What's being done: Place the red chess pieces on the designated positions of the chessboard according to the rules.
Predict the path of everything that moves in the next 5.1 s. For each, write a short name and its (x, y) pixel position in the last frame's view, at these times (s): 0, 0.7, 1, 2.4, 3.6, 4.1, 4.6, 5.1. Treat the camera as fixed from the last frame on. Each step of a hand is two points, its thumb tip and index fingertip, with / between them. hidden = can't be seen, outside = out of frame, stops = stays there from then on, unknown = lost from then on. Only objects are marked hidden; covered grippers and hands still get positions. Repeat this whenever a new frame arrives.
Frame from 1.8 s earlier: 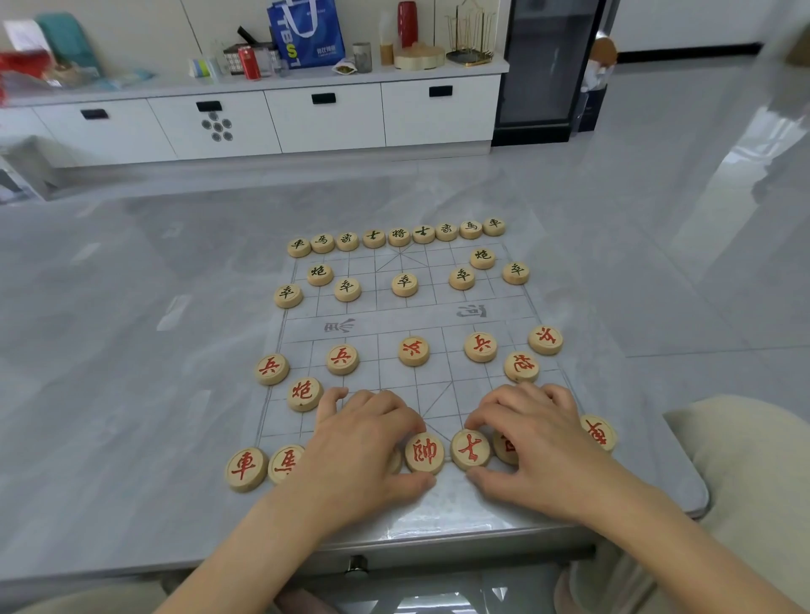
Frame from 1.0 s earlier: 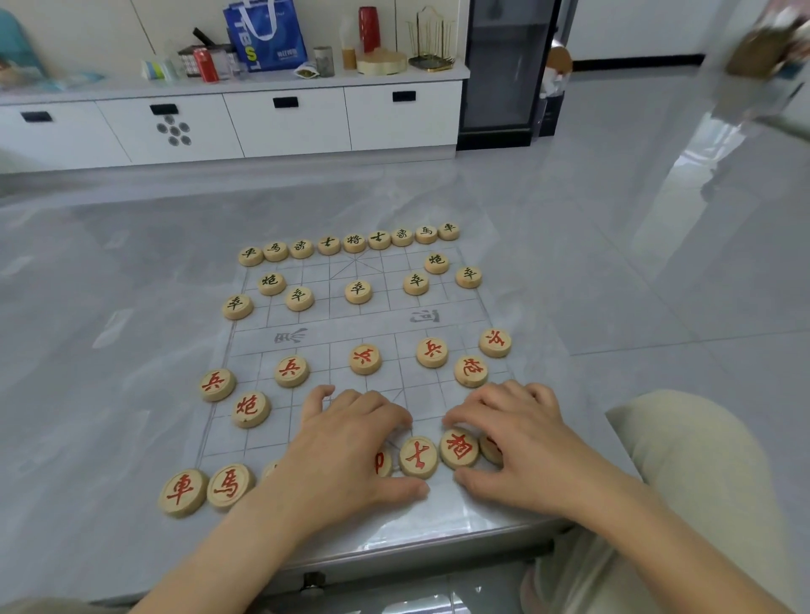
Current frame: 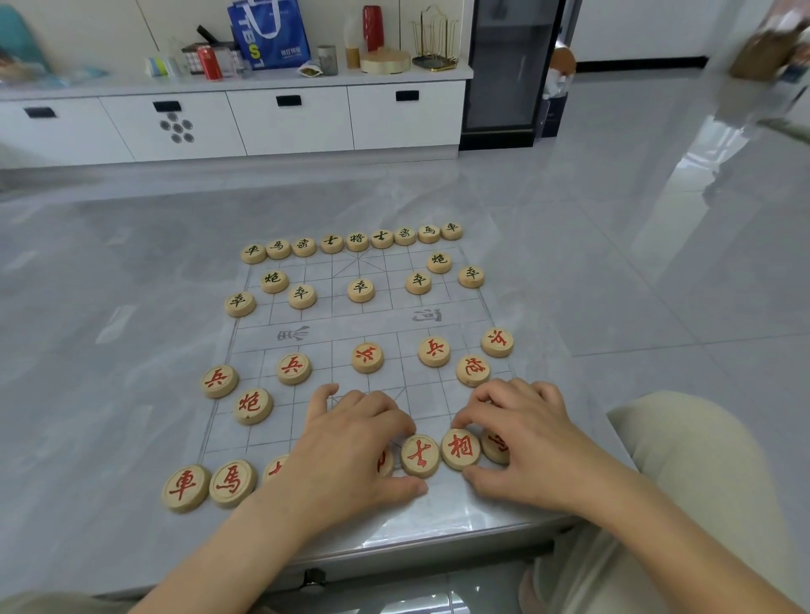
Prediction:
left hand: (435, 480)/(421, 425) (447, 484)/(429, 423) (480, 477)/(455, 431) (482, 477)/(452, 428) (523, 455)/(487, 411) (518, 457)/(489, 408) (488, 469)/(465, 424) (493, 470)/(462, 424)
right hand: (457, 467)/(444, 418) (488, 461)/(493, 418) (495, 466)/(493, 422) (533, 457)/(534, 416) (550, 460)/(532, 406) (537, 452)/(528, 412) (549, 456)/(534, 415) (548, 458)/(531, 407)

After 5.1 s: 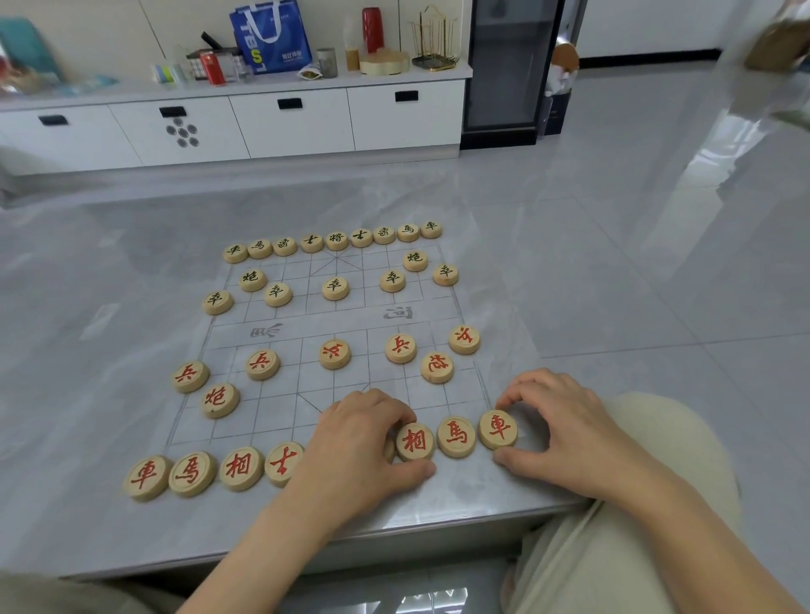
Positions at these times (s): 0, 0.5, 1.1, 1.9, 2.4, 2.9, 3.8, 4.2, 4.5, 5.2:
left hand: (442, 466)/(422, 422) (406, 352)/(394, 327) (405, 383)/(398, 357) (398, 350)/(392, 328) (414, 354)/(396, 329) (413, 351)/(397, 331) (412, 350)/(396, 329) (366, 358)/(359, 329) (312, 368)/(303, 332) (212, 352)/(197, 324)
right hand: (498, 456)/(490, 405) (419, 376)/(438, 341) (433, 378)/(427, 345) (472, 350)/(464, 307) (455, 350)/(454, 311) (456, 353)/(463, 329) (460, 349)/(456, 322) (438, 377)/(432, 340) (438, 381)/(436, 352) (310, 360)/(334, 337)

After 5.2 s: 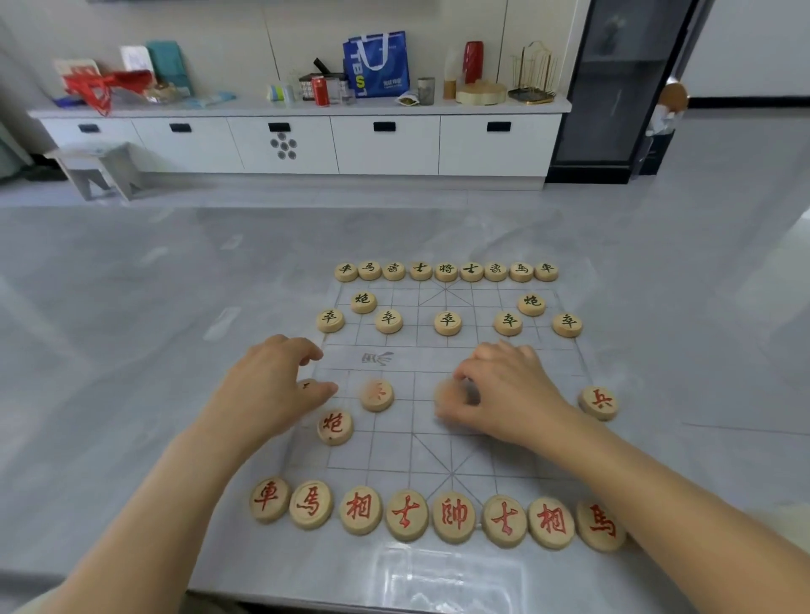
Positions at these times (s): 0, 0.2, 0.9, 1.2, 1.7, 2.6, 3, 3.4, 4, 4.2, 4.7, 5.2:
left hand: (336, 376)/(321, 343) (330, 370)/(314, 340) (305, 417)/(305, 370) (322, 406)/(310, 368) (322, 398)/(312, 370) (323, 376)/(307, 345) (344, 444)/(334, 402) (343, 432)/(341, 400) (303, 385)/(305, 386) (265, 378)/(283, 372) stops
right hand: (432, 400)/(450, 376) (438, 400)/(444, 374) (382, 401)/(391, 353) (367, 405)/(380, 371) (368, 408)/(376, 370) (420, 407)/(438, 352) (437, 404)/(446, 373) (441, 402)/(441, 368) (558, 349)/(558, 338) (549, 394)/(554, 367) (511, 409)/(515, 374) (579, 454)/(569, 404)

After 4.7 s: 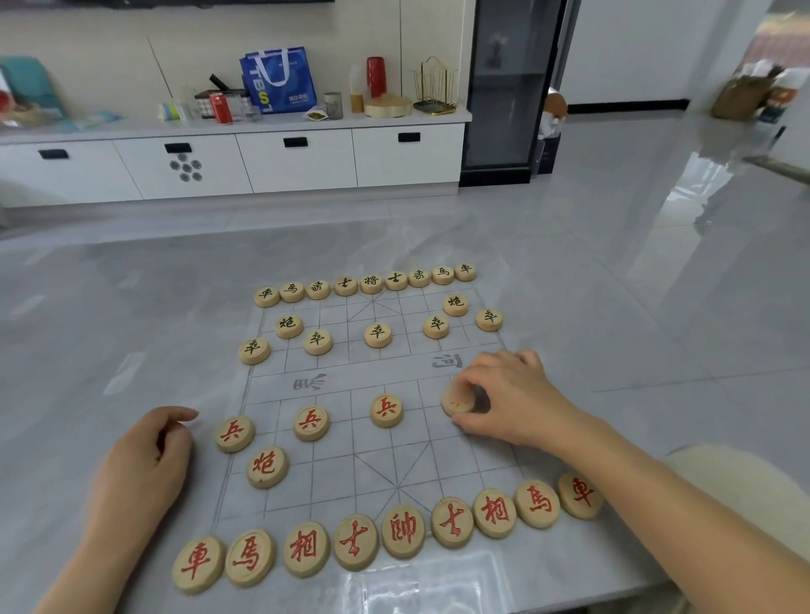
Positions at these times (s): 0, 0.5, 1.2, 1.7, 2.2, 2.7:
left hand: (174, 431)/(196, 416) (181, 428)/(197, 414) (179, 428)/(196, 417) (179, 432)/(195, 419) (231, 433)/(221, 408) (242, 442)/(232, 416)
right hand: (446, 410)/(447, 375) (511, 441)/(498, 394) (526, 400)/(527, 356) (515, 398)/(514, 373) (520, 389)/(515, 369) (520, 386)/(520, 369)

